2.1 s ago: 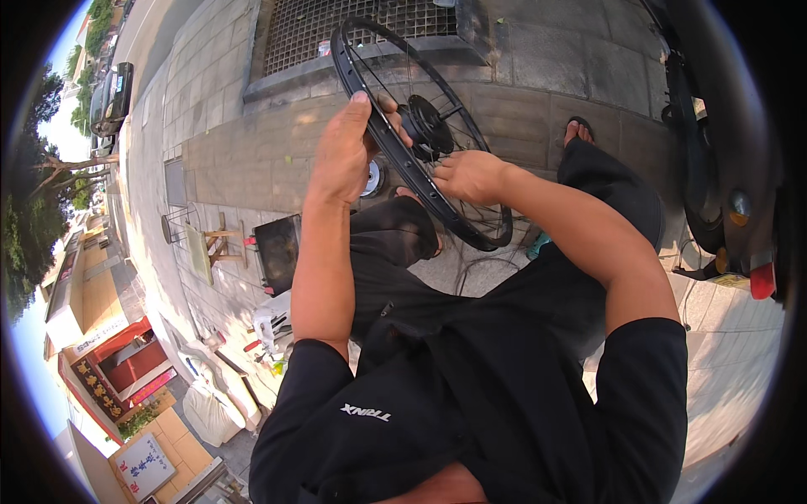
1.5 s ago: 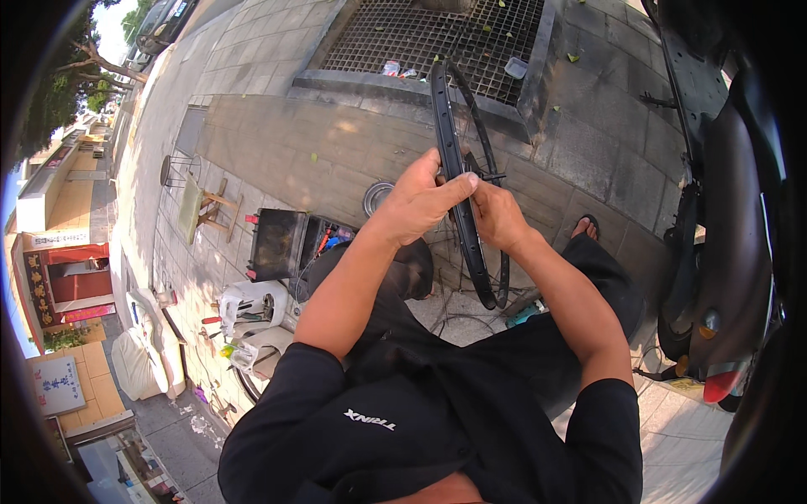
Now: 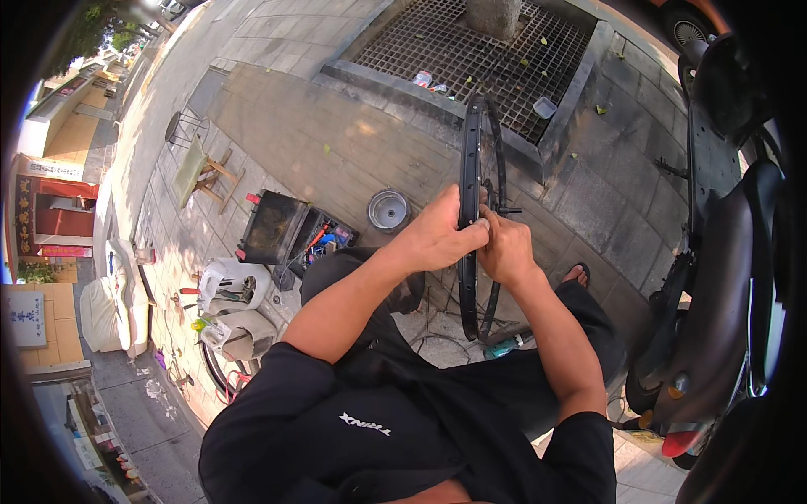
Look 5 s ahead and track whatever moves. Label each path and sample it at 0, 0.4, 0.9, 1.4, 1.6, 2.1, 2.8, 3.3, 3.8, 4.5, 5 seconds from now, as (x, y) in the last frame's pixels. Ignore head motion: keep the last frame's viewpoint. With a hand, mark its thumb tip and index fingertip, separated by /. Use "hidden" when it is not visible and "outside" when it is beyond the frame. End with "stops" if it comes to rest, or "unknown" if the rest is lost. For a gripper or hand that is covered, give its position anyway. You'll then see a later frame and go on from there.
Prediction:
black bicycle wheel with hub motor: (480, 214) (482, 219) (482, 214) (480, 215) (481, 219) (483, 214) (489, 217) (492, 218) (500, 218) (500, 225) (504, 227)
left hand: (481, 226)/(479, 196) (488, 262)/(484, 205) (486, 252)/(482, 203) (483, 244)/(477, 199) (495, 235)/(479, 205) (480, 248)/(474, 207) (496, 250)/(494, 214) (511, 262)/(518, 212) (508, 254)/(515, 210) (487, 256)/(479, 224) (493, 242)/(489, 213)
right hand: (482, 230)/(479, 206) (482, 241)/(478, 199) (478, 240)/(477, 200) (476, 240)/(475, 204) (480, 241)/(477, 204) (471, 239)/(479, 228) (484, 239)/(488, 225) (497, 242)/(497, 217) (534, 210)/(529, 185) (503, 173)/(486, 140) (520, 184)/(498, 171)

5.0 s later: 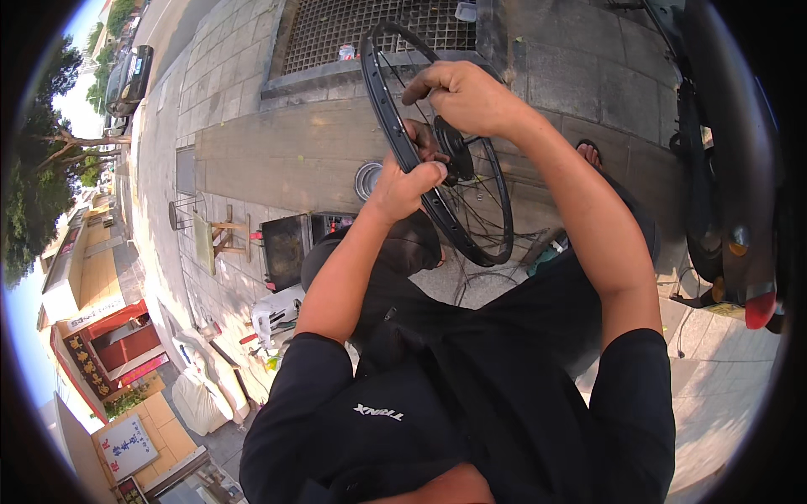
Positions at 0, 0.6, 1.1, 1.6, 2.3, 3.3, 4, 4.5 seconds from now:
black bicycle wheel with hub motor: (444, 147) (425, 129) (438, 106) (431, 111) (440, 125) (448, 125) stops
small silver spoke nipple: hidden hidden hidden hidden (461, 53) hidden (437, 60) (429, 67)
left hand: (439, 169)/(423, 142) (385, 142)/(384, 119) (394, 158)/(386, 124) (414, 147)/(402, 122) (481, 113)/(474, 92) (499, 112)/(490, 98) (507, 113)/(497, 96) (507, 115)/(498, 100)
right hand: (438, 97)/(412, 98) (504, 214)/(512, 215) (478, 206)/(488, 211) (495, 214)/(503, 215) (460, 49)/(460, 41) (447, 54)/(483, 44) (433, 63)/(462, 54) (414, 69)/(459, 60)

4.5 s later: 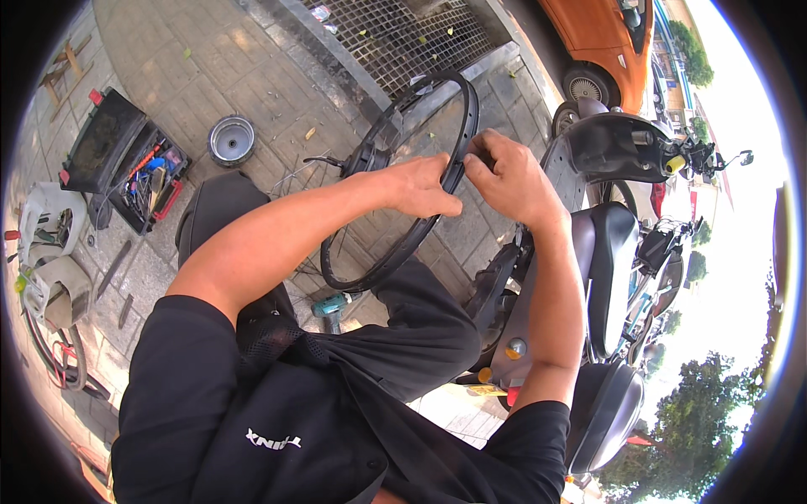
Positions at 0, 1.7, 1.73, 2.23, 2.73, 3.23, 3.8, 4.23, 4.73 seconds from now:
black bicycle wheel with hub motor: (396, 174) (368, 219) (370, 220) (372, 214) (398, 201) (420, 193) (421, 187) (400, 186) (396, 183)
thin black wheel spoke: hidden hidden hidden hidden hidden hidden (289, 258) (365, 227) (359, 197)
small silver spoke nipple: (468, 150) hidden hidden hidden hidden (439, 131) (430, 124) (410, 110) (403, 106)
left hand: (452, 207)/(438, 186) (439, 194)/(432, 185) (439, 194)/(431, 185) (433, 190)/(428, 185) (413, 193)/(405, 158) (417, 196)/(407, 160) (411, 192)/(401, 161) (391, 169)/(391, 145) (386, 163)/(385, 140)
right hand: (468, 146)/(480, 164) (454, 151)/(469, 148) (455, 152)/(470, 149) (469, 132)/(472, 160) (335, 300)/(331, 294) (314, 278)/(315, 272) (312, 278)/(309, 274) (394, 242)/(388, 237) (379, 212)/(374, 205)

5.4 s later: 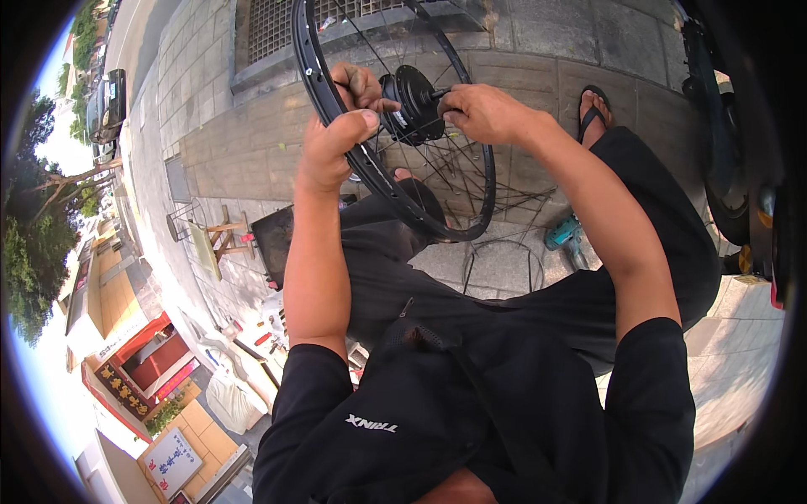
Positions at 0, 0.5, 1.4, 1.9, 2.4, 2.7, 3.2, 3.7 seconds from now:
black bicycle wheel with hub motor: (406, 107) (399, 113) (442, 89) (438, 88) (438, 89) (439, 91) (422, 89) (423, 90)
small silver spoke nipple: (309, 71) (325, 61) (378, 43) hidden hidden hidden hidden hidden
left hand: (366, 118)/(359, 92) (379, 105)/(370, 91) (317, 76)/(335, 57) (373, 130)/(369, 128) (348, 136)/(345, 127) (371, 143)/(387, 134) (371, 129)/(405, 112) (365, 104)/(388, 92)
right hand: (450, 116)/(445, 108) (438, 116)/(443, 126) (402, 179)/(419, 196) (397, 185)/(406, 191) (395, 183)/(402, 190) (388, 186)/(404, 193) (400, 177)/(414, 186) (394, 168)/(409, 166)

